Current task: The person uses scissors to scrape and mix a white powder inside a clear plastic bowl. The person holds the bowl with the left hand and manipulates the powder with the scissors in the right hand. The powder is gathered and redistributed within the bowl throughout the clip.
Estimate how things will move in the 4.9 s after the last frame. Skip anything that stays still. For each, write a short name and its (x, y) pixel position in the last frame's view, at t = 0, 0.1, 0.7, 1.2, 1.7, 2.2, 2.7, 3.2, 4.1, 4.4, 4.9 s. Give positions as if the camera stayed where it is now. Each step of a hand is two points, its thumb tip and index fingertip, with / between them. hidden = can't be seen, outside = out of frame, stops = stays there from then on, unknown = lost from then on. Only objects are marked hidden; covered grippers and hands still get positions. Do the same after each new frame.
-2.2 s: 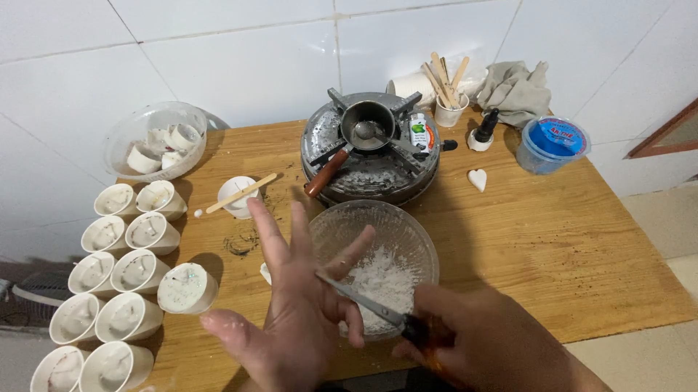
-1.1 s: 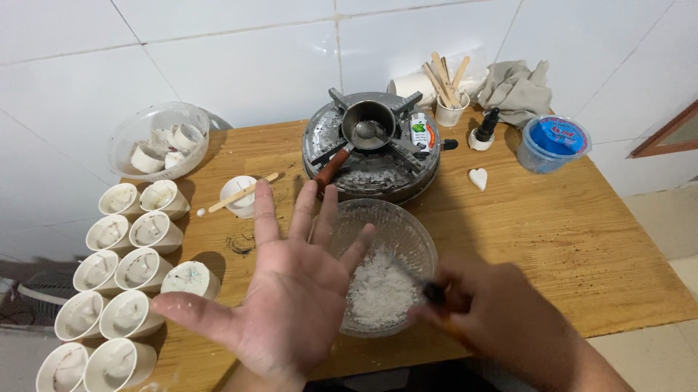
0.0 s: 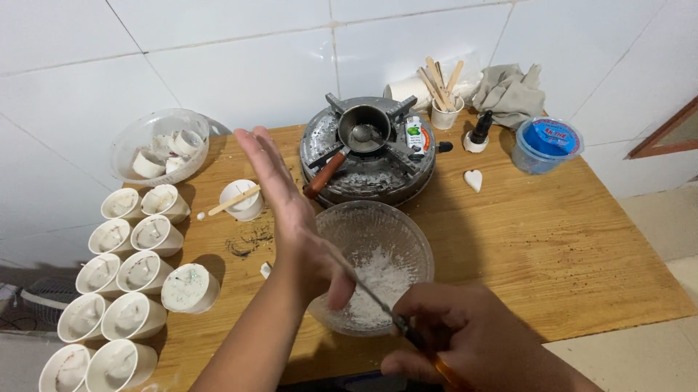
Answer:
scissors with orange and black handles: (401, 324) (403, 331) (423, 301) (434, 290) (466, 297) (450, 285) (465, 286) (460, 293) (415, 314) (430, 296) (444, 284)
left hand: (310, 329)/(234, 142) (335, 299)/(245, 145) (357, 217)/(264, 127) (441, 327)/(480, 300) outside/(390, 250) (367, 344)/(380, 314) (377, 359)/(317, 229) (352, 355)/(303, 203) (216, 254)/(307, 229) (219, 253)/(316, 219) (227, 256)/(318, 228)
right hand: (383, 368)/(397, 338) (381, 370)/(399, 340) (405, 344)/(425, 327) (440, 292)/(448, 270) (473, 329)/(484, 291) (481, 256)/(438, 312) (494, 250)/(464, 314) (488, 259)/(455, 324) (407, 332)/(427, 319) (417, 318)/(440, 299) (427, 309)/(460, 289)

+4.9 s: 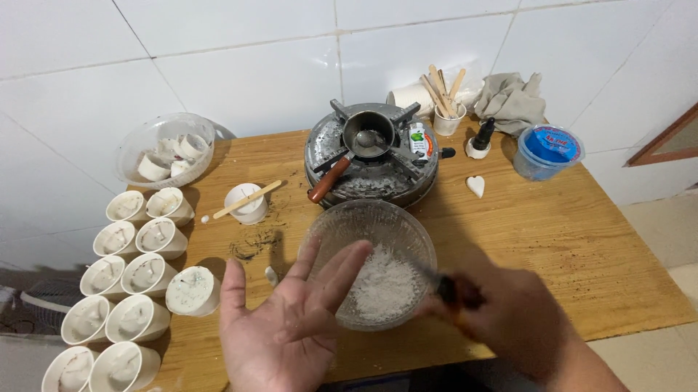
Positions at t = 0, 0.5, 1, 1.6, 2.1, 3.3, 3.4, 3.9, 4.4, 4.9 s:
scissors with orange and black handles: (444, 286) (446, 288) (464, 273) (447, 265) (448, 265) (422, 275) (402, 304) (391, 320) (392, 318) (403, 283)
left hand: (230, 257)/(320, 230) (306, 273)/(311, 218) (261, 299)/(293, 205) (234, 281)/(326, 214) (200, 303)/(334, 210) (243, 250)/(339, 199) (237, 255)/(334, 204) (241, 255)/(352, 204) (240, 243)/(363, 199) (238, 241)/(355, 194)
right hand: (427, 311)/(459, 291) (427, 322)/(458, 299) (447, 301)/(485, 291) (429, 283)/(461, 273) (431, 279)/(455, 269) (421, 290)/(445, 286) (411, 327)/(423, 314) (411, 335)/(419, 317) (425, 329)/(416, 315) (416, 309)/(427, 289)

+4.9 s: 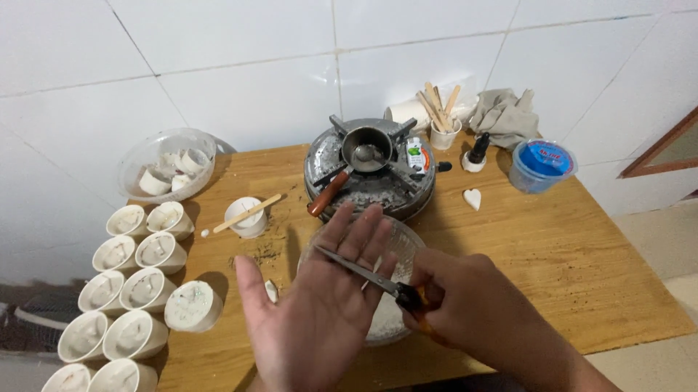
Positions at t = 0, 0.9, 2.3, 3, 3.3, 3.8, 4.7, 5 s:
scissors with orange and black handles: (401, 292) (402, 293) (424, 272) (417, 277) (426, 283) (444, 276) (449, 297) (423, 303)
left hand: (239, 251)/(353, 204) (245, 251)/(351, 205) (410, 332)/(438, 303) (409, 334)/(426, 310) outside/(407, 296) (341, 289)/(356, 258) (206, 267)/(294, 233) (239, 273)/(329, 243)
right hand: (414, 318)/(425, 298) (410, 309)/(426, 296) (434, 279)/(444, 264) (431, 299)/(432, 267) (448, 302)/(444, 273) (465, 304)/(460, 272) (439, 316)/(461, 306) (410, 321)/(430, 307)

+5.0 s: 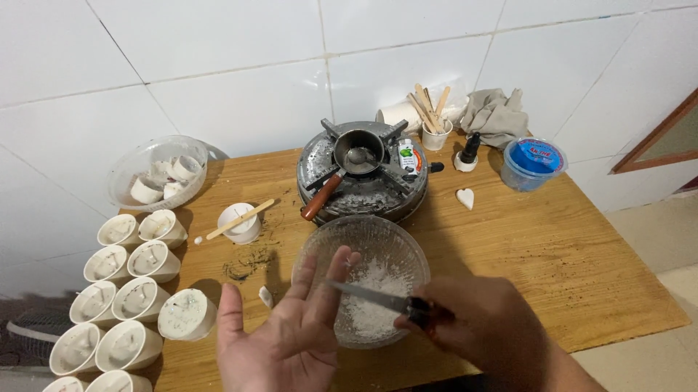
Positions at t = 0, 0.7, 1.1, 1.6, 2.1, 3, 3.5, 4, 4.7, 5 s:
scissors with orange and black handles: (412, 308) (474, 292) (531, 295) (501, 270) (384, 252) (340, 253) (359, 264) (365, 273) (368, 279) (373, 271)
clear plastic bowl of white powder: (361, 281) (361, 281) (361, 281) (361, 281) (305, 275) (284, 275) stops
left hand: (225, 283)/(317, 250) (379, 382)/(357, 318) (341, 338)/(346, 314) (293, 304)/(253, 268) (268, 298)/(260, 245) (256, 314)/(224, 245) (269, 309)/(223, 244) (272, 317)/(228, 246) (277, 319)/(228, 242) (272, 315)/(231, 242)
right hand: (400, 326)/(419, 311) (484, 308)/(482, 310) (538, 304)/(544, 315) (514, 301)/(488, 274) (400, 273)/(375, 241) (364, 262)/(338, 241) (389, 283)/(364, 250) (392, 280)/(377, 269) (400, 286)/(364, 270) (405, 272)/(373, 265)

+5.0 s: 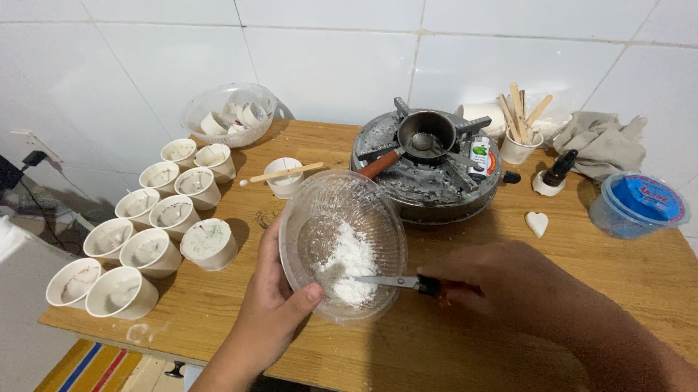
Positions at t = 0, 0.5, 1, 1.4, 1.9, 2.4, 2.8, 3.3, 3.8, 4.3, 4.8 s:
scissors with orange and black handles: (420, 283) (424, 272) (423, 274) (420, 276) (423, 269) (430, 268) (428, 271) (417, 279) (425, 273) (436, 276) (424, 262)
left hand: (318, 285)/(297, 206) (322, 288)/(299, 205) (323, 292)/(301, 206) (324, 292)/(301, 207) (323, 294)/(303, 207) (324, 299)/(302, 207) (326, 294)/(306, 207) (318, 277)/(303, 198) (323, 282)/(303, 201) stops
right hand: (454, 297)/(422, 277) (454, 298)/(426, 264) (448, 295)/(428, 282) (451, 296)/(436, 279) (454, 297)/(430, 264) (459, 275)/(442, 264) (461, 287)/(439, 268) (443, 302)/(439, 282) (454, 287)/(445, 277) (462, 299)/(454, 276) (452, 279)/(450, 266)

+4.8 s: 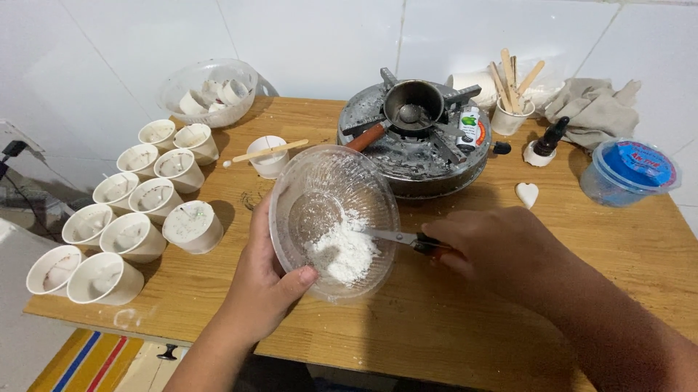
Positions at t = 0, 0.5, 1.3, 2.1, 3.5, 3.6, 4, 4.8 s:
scissors with orange and black handles: (418, 241) (418, 238) (398, 263) (426, 254) (430, 258) (425, 255) stops
clear plastic bowl of white powder: (334, 223) (335, 223) (340, 228) (340, 229) (343, 234) (345, 235) (348, 236) (343, 229)
left hand: (313, 268)/(290, 183) (311, 267)/(288, 182) (307, 277)/(294, 185) (306, 281)/(293, 184) (320, 289)/(293, 192) (324, 290)/(297, 195) (324, 296)/(302, 196) (322, 283)/(295, 189)
right hand: (446, 257)/(443, 244) (446, 255)/(435, 233) (425, 284)/(417, 277) (468, 273)/(433, 231) (459, 269)/(440, 248) (453, 275)/(431, 244) (445, 272)/(418, 239) (451, 265)/(436, 252)

